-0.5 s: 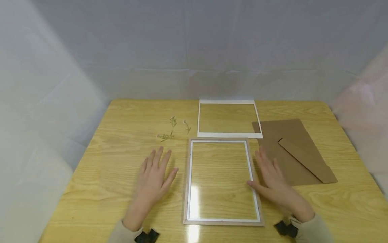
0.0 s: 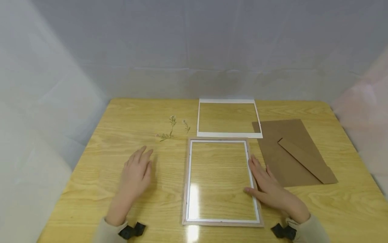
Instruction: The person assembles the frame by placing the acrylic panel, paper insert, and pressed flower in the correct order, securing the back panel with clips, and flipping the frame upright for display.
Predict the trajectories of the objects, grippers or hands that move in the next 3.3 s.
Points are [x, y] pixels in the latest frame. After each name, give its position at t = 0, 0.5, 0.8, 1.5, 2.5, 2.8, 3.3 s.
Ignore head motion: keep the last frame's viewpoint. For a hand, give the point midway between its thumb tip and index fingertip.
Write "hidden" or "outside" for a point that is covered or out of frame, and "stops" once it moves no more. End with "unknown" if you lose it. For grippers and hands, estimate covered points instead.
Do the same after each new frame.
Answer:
left hand: [148, 155] [117, 155] [113, 164] [109, 168] [101, 170] [98, 169] [91, 165]

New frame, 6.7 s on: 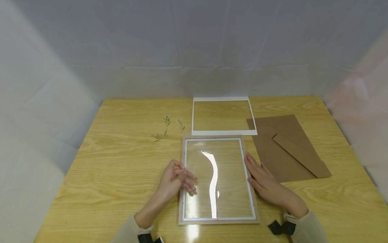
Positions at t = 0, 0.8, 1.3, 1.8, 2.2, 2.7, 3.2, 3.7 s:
left hand: [182, 169] [183, 170] [183, 170] [185, 171] [185, 172] [186, 174] [195, 170] [197, 178]

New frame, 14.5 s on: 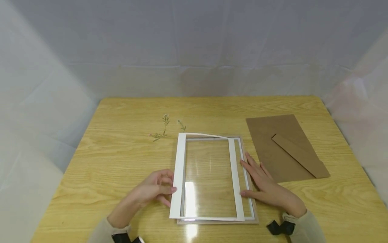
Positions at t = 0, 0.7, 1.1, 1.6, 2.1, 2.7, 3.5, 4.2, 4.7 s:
white paper mat insert: [208, 176] [214, 177] stops
left hand: [172, 185] [179, 185] [181, 185] [181, 185] [183, 183] [184, 176] unknown

